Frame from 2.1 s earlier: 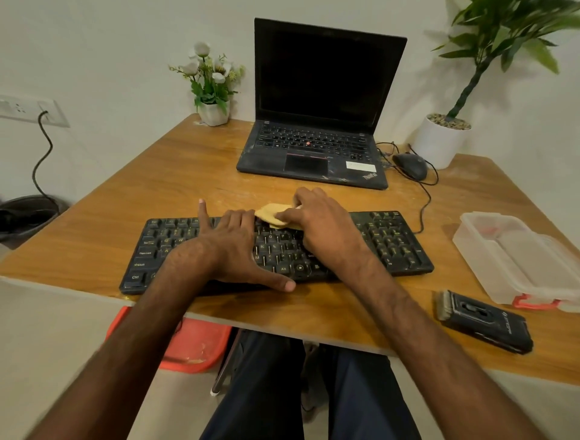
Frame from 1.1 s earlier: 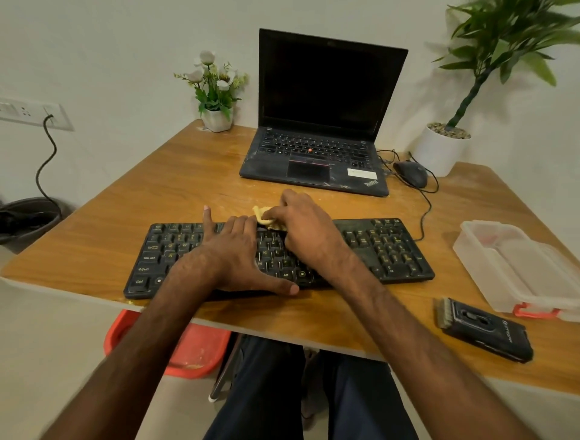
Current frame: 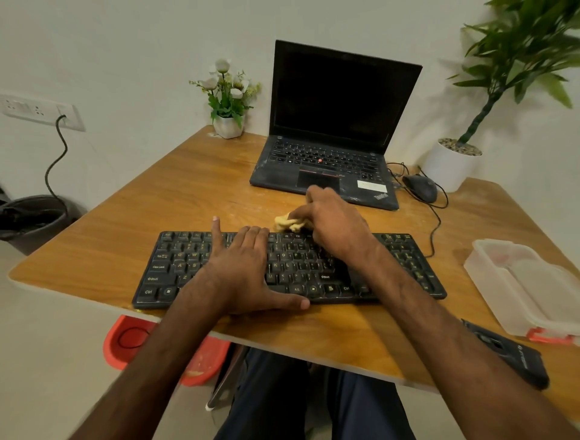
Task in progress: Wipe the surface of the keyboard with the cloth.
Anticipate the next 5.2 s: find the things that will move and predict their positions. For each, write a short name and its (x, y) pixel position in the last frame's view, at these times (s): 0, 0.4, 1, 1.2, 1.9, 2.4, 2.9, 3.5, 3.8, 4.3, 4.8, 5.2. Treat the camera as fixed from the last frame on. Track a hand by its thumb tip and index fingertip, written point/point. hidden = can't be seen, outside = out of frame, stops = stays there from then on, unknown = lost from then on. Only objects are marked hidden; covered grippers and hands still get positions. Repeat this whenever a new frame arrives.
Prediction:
yellow cloth: (289, 223) (288, 224) (291, 227) (267, 231) (304, 229) (297, 247) (289, 263) (284, 264) (319, 234) (298, 240) (307, 222) (278, 229)
left hand: (306, 301)/(265, 224) (308, 297)/(265, 218) (203, 319)/(186, 222) (205, 318)/(184, 223) (208, 315)/(183, 226) stops
right hand: (298, 220)/(285, 208) (299, 221)/(285, 207) (310, 236)/(295, 215) (283, 243)/(267, 219) (318, 236)/(308, 215) (312, 265)/(296, 245) (298, 300)/(294, 279) (295, 289)/(283, 263) (332, 218)/(328, 205) (309, 229)/(311, 206) (314, 221)/(311, 207) (288, 233)/(282, 211)

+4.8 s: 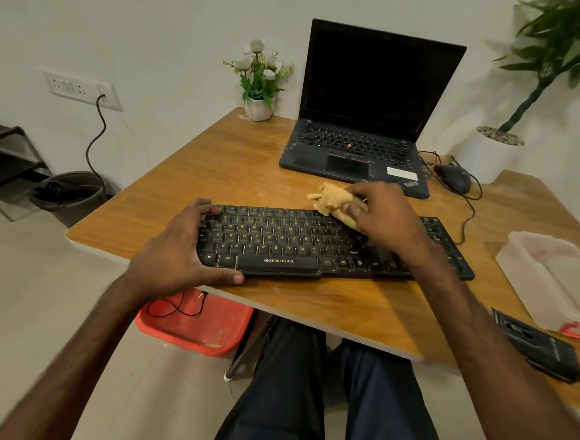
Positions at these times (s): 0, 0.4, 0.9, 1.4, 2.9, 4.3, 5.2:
yellow cloth: (337, 203) (308, 209) (298, 224) (284, 247) (302, 226) (299, 213) (272, 208)
right hand: (345, 202)/(342, 188) (318, 213)/(313, 191) (319, 236)/(305, 218) (310, 263)/(293, 246) (325, 240)/(310, 220) (315, 220)/(304, 200) (283, 210)/(277, 198)

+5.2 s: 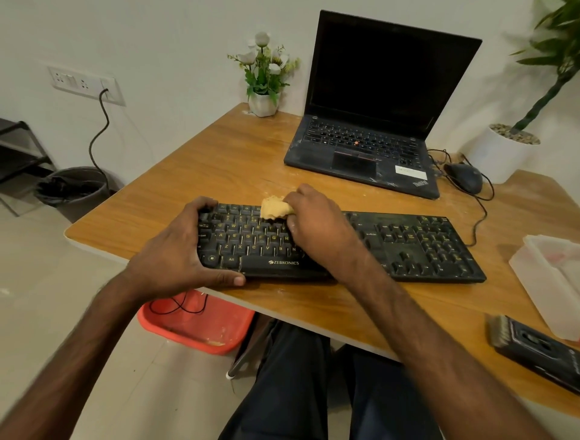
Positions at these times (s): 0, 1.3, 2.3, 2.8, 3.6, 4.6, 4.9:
yellow cloth: (276, 209) (300, 216) (245, 267) (285, 262) (205, 260) (224, 254) (275, 223)
left hand: (243, 284)/(219, 198) (245, 286)/(217, 196) (237, 285)/(220, 198) (240, 286)/(219, 199) (218, 283)/(209, 197) (220, 289)/(211, 197) (220, 287)/(210, 197)
right hand: (288, 211)/(282, 198) (313, 221)/(303, 201) (268, 286)/(255, 260) (300, 279)/(283, 251) (223, 270)/(210, 250) (241, 258)/(221, 239) (287, 233)/(272, 212)

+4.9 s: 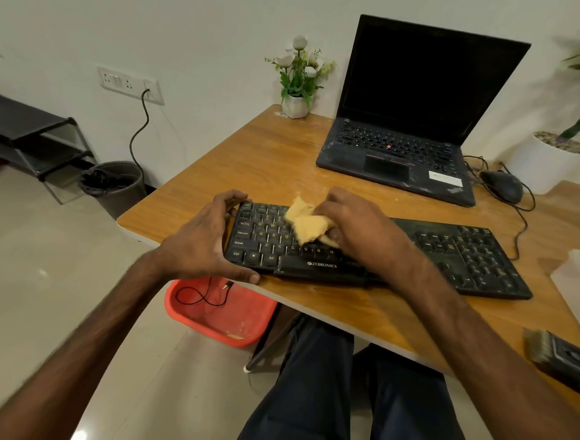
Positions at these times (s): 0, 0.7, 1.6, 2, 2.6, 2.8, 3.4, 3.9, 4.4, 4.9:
yellow cloth: (309, 222) (313, 219) (270, 205) (230, 197) (245, 206) (260, 193) (256, 194) (266, 197) (258, 205) (262, 203)
left hand: (257, 280)/(248, 194) (256, 281)/(249, 196) (255, 282)/(246, 183) (255, 282)/(241, 178) (254, 277)/(239, 172) (252, 280)/(239, 175) (256, 278)/(238, 171) (259, 272)/(237, 175) (260, 272)/(240, 177) (260, 271)/(243, 182)
right hand: (320, 233)/(307, 211) (329, 231)/(318, 208) (287, 211)/(284, 201) (236, 204)/(229, 187) (262, 200)/(236, 194) (264, 192)/(252, 184) (268, 189)/(250, 185) (277, 194)/(262, 189) (276, 193)/(249, 189) (278, 191)/(255, 195)

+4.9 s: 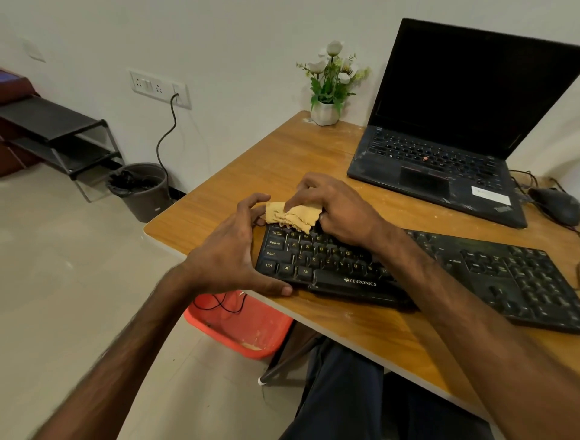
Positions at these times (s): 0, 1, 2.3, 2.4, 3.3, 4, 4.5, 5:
yellow cloth: (293, 216) (327, 211) (271, 226) (269, 236) (274, 268) (378, 291) (331, 296) (371, 246)
left hand: (291, 293)/(274, 194) (292, 293)/(277, 199) (290, 302)/(277, 193) (285, 302)/(279, 191) (286, 293)/(281, 206) (287, 298)/(281, 209) (293, 300)/(282, 211) (302, 299)/(283, 209)
right hand: (311, 205)/(285, 207) (339, 213)/(321, 203) (293, 234)/(263, 209) (296, 243)/(263, 225) (308, 264)/(275, 257) (403, 318)/(376, 290) (368, 319)/(332, 295) (373, 259)/(382, 239)

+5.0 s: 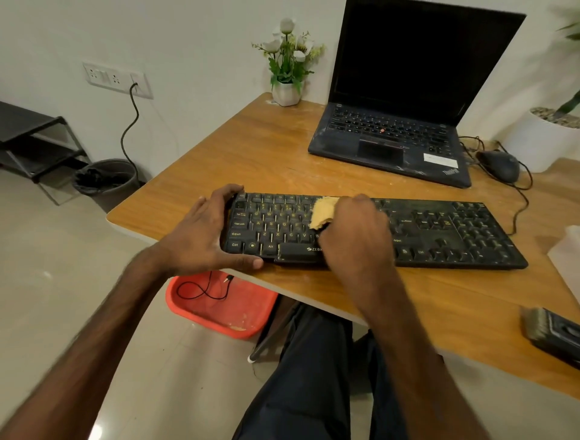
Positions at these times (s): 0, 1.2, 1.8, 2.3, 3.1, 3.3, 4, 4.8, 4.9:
yellow cloth: (324, 212) (297, 221) (318, 207) (316, 189) (281, 222) (317, 213) (289, 189) (231, 237) (234, 242)
left hand: (262, 265)/(242, 186) (261, 267)/(245, 188) (262, 269)/(245, 189) (260, 271)/(244, 191) (260, 269)/(245, 191) (259, 270)/(244, 191) (255, 269)/(243, 182) (250, 270)/(232, 169) (252, 271)/(235, 173)
right hand: (326, 223)/(334, 206) (316, 238)/(300, 213) (327, 216)/(330, 208) (330, 194)/(322, 179) (312, 217)/(269, 206) (321, 212)/(305, 199) (293, 192)/(300, 185) (249, 261)/(228, 236) (253, 255)/(236, 240)

